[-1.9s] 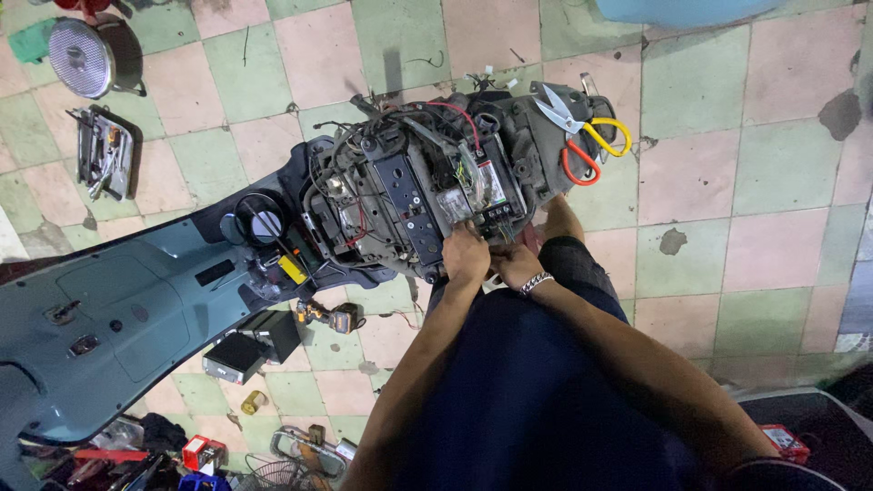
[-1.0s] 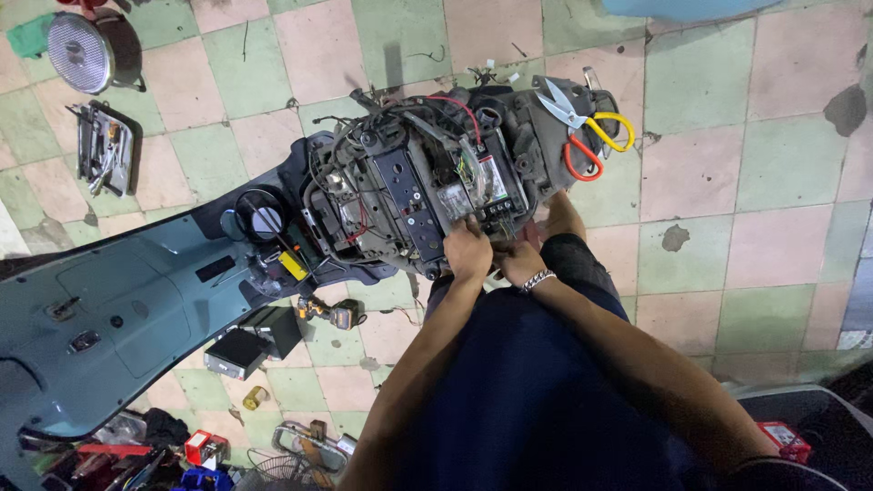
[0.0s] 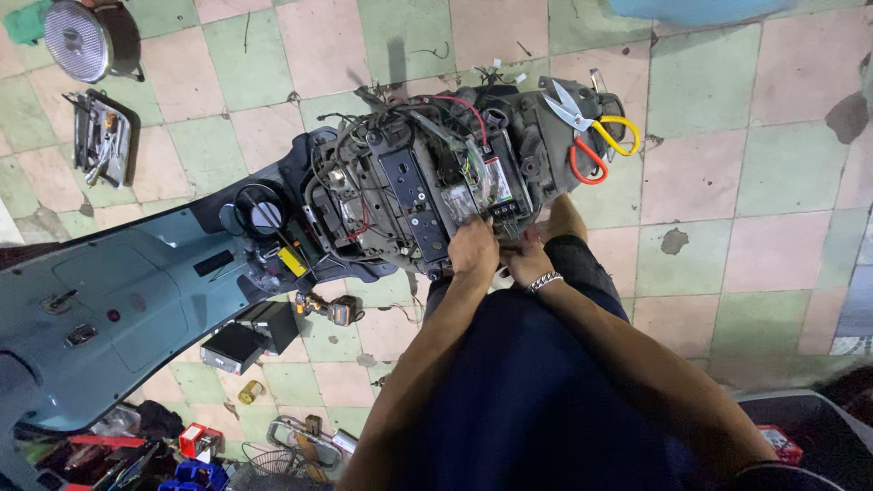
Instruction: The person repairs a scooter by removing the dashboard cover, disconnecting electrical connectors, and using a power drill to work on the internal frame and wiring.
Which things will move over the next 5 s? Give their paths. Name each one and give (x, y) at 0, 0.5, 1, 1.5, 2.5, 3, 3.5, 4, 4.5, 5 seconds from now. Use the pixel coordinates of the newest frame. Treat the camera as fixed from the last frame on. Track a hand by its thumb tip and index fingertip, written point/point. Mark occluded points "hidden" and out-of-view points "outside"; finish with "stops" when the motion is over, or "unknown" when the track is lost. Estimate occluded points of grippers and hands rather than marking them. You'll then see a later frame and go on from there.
black cable with white connector: (499, 240) (505, 237) (506, 239) (505, 239) (476, 253) (390, 300) (384, 305) (381, 303) (385, 306) (389, 302)
left hand: (492, 220)/(480, 227) (495, 216)/(481, 223) (488, 219)/(478, 222) (487, 214)/(477, 224) (455, 259)/(461, 266) (369, 304)/(377, 284) (372, 314)/(379, 292) (377, 333)/(362, 304) (385, 337)/(366, 311) (388, 336)/(369, 303)
right hand: (498, 253)/(491, 248) (499, 242)/(493, 241) (501, 246)/(493, 244) (501, 242)/(495, 244) (482, 248)/(487, 235) (404, 296)/(404, 300) (399, 307)/(402, 311) (399, 295)/(399, 298) (401, 299)/(407, 305) (404, 292)/(408, 296)

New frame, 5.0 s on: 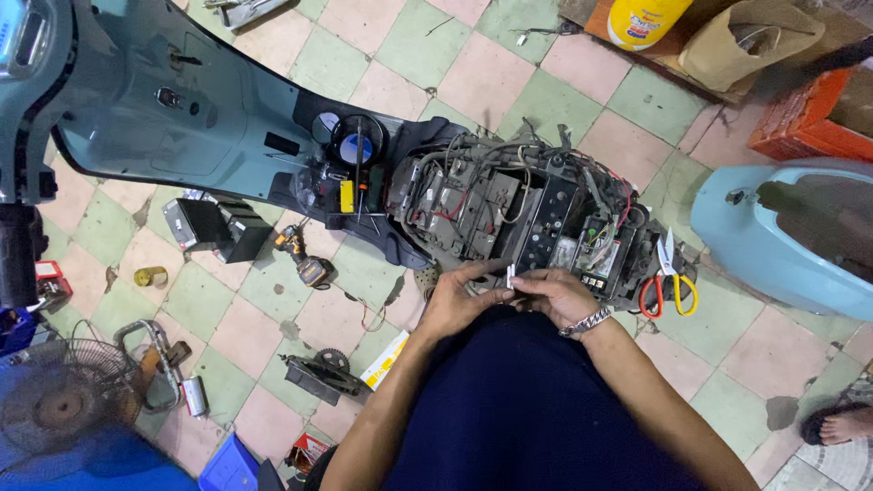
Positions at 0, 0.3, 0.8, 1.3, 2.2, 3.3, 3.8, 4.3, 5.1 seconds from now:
black cable with white connector: (510, 276) (514, 274) (528, 273) (537, 278) (550, 300) (426, 302) (402, 287) (296, 368) (260, 490)
small thin screwdriver: (372, 214) (372, 214) (372, 214) (372, 214) hidden (372, 244) hidden hidden hidden
left hand: (508, 298)/(505, 263) (514, 297)/(509, 261) (523, 277)/(522, 268) (531, 282)/(530, 277) (549, 301)/(549, 293) (378, 250)/(383, 256) (400, 271)/(404, 276) (293, 368)/(302, 359) outside
right hand: (520, 279)/(511, 285) (523, 278)/(513, 283) (529, 284)/(521, 284) (537, 288)/(530, 290) (549, 314)/(544, 316) (418, 302)/(428, 299) (391, 291)/(393, 284) (284, 372)/(286, 360) outside/(270, 487)

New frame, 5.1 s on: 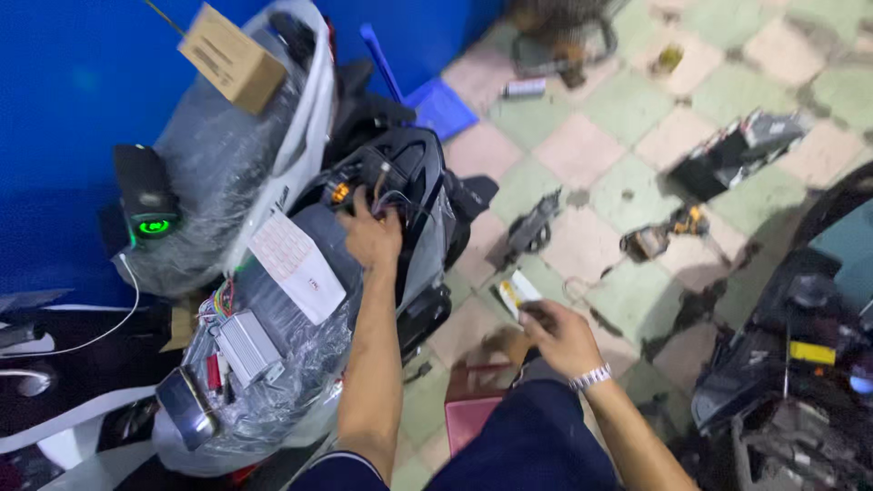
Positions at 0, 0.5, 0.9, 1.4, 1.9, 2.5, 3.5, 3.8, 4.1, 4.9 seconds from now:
black and orange throttle grip with wires: (357, 199) (578, 319) outside outside outside outside outside outside outside outside
black cable with white connector: (525, 310) hidden hidden hidden hidden hidden outside outside outside outside
left hand: (389, 207)/(359, 187) (579, 358)/(574, 321) outside (855, 311)/(810, 327) outside outside outside outside outside outside
right hand: (525, 324)/(525, 315) (592, 338)/(574, 297) outside/(794, 475) (792, 456)/(808, 451) (853, 413)/(863, 410) outside outside outside outside outside

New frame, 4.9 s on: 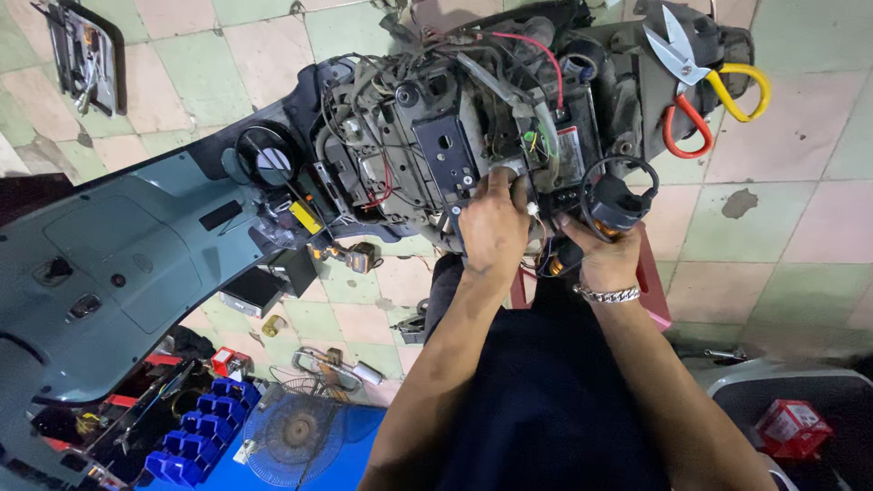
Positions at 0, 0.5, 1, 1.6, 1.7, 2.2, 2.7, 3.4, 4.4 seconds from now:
black cable with white connector: (532, 209) (538, 217) (537, 221) (521, 227) (521, 228) (522, 199) (527, 197) stops
left hand: (519, 179)/(509, 178) (502, 181)/(509, 176) (536, 210)/(535, 200) (536, 202)/(534, 201) (532, 202)/(530, 197) (519, 175)/(513, 173) (519, 168)/(512, 165) (520, 168)/(512, 169) (517, 190)/(523, 158)
right hand: (561, 220)/(578, 202) (567, 220)/(586, 199) (561, 217)/(574, 214) (552, 223)/(559, 209) (554, 220)/(561, 203) (558, 219)/(569, 207) (558, 220)/(570, 202) stops

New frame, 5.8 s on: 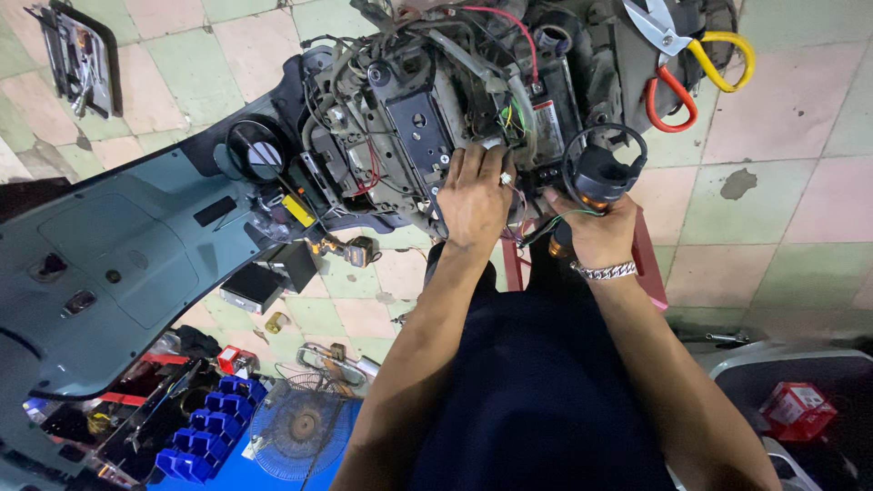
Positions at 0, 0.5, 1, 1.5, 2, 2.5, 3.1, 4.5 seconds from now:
black cable with white connector: (506, 179) (511, 180) (516, 178) (509, 174) (515, 228) (560, 220) (529, 192) hidden
left hand: (510, 161)/(501, 147) (512, 154)/(504, 146) (517, 154)/(512, 142) (514, 156)/(511, 144) (536, 223)/(535, 193) (543, 240)/(546, 216) (524, 171)/(512, 165) (525, 150)/(512, 150)

